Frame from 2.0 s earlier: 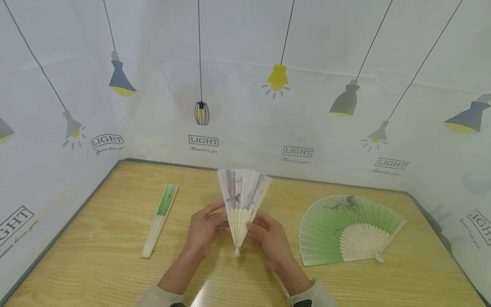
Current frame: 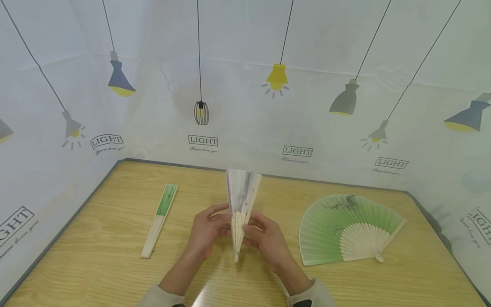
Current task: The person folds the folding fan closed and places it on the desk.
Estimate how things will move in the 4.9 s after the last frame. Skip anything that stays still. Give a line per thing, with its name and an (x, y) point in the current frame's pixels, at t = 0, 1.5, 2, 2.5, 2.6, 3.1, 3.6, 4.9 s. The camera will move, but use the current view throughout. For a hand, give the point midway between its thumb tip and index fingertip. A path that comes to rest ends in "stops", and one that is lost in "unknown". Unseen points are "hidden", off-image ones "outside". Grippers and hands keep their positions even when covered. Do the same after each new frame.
white folding fan with pink and grey print: (240, 212) (239, 216) (239, 217) (236, 218) (233, 218) (218, 217) (200, 219) (192, 222)
left hand: (233, 207) (237, 210) (237, 210) (234, 211) (232, 210) (219, 208) (202, 209) (194, 214)
right hand: (243, 216) (242, 215) (243, 214) (241, 215) (240, 214) (227, 210) (212, 211) (206, 215)

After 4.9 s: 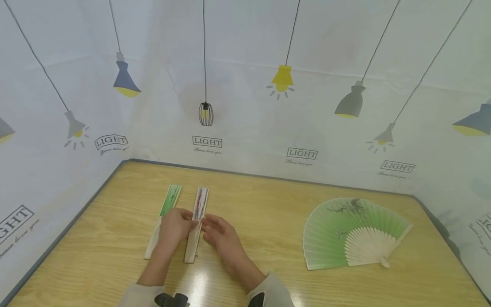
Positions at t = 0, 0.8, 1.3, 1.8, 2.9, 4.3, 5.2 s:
green folding fan with branch print: (356, 232) (356, 232) (356, 232) (356, 232) hidden (302, 208) (297, 206)
left hand: (197, 215) (263, 214) (304, 247) (319, 268) (319, 273) (260, 218) (255, 212)
right hand: (209, 217) (301, 214) (373, 237) (401, 247) unknown

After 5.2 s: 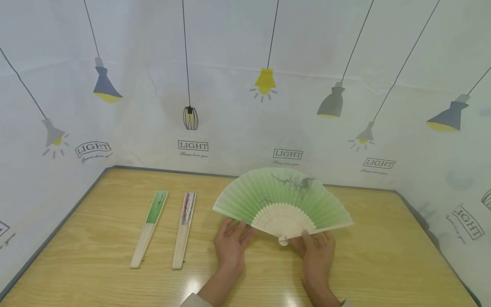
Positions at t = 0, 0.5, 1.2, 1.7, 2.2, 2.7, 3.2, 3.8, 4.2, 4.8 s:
green folding fan with branch print: (282, 206) (279, 207) (276, 208) (274, 210) (273, 212) (271, 215) (270, 217) (269, 219) stops
right hand: (309, 223) (306, 222) (299, 220) (296, 221) (292, 222) (288, 224) (286, 224) (283, 225) stops

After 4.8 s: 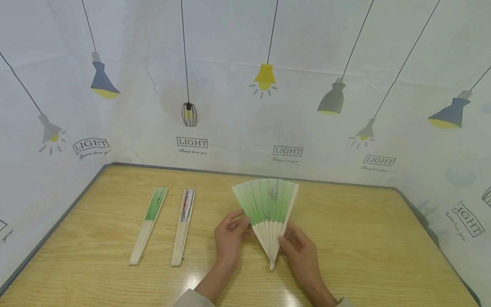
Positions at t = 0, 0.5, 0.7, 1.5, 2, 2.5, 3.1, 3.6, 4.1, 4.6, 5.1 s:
green folding fan with branch print: (267, 218) (266, 221) (266, 221) (265, 224) (265, 226) (264, 227) (265, 228) (265, 230) (265, 232) stops
left hand: (248, 211) (250, 212) (250, 212) (252, 213) (253, 214) (254, 214) (255, 215) (256, 215) (258, 216) (260, 217) (261, 218)
right hand: (280, 224) (278, 225) (277, 225) (276, 227) (274, 229) (273, 230) (272, 231) (272, 232) stops

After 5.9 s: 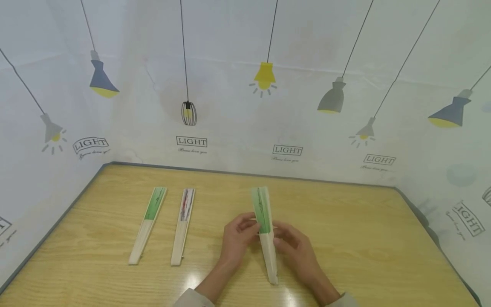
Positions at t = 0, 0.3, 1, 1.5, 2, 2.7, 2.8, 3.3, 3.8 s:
green folding fan with branch print: (266, 233) (267, 237) (268, 237) (266, 238) (253, 231) (222, 227) (220, 227) (215, 229) (211, 228)
left hand: (261, 216) (265, 220) (268, 223) (267, 223) (252, 215) (222, 210) (220, 211) (216, 213) (213, 211)
right hand: (272, 228) (272, 221) (272, 215) (273, 214) (259, 214) (228, 212) (226, 213) (223, 213) (220, 211)

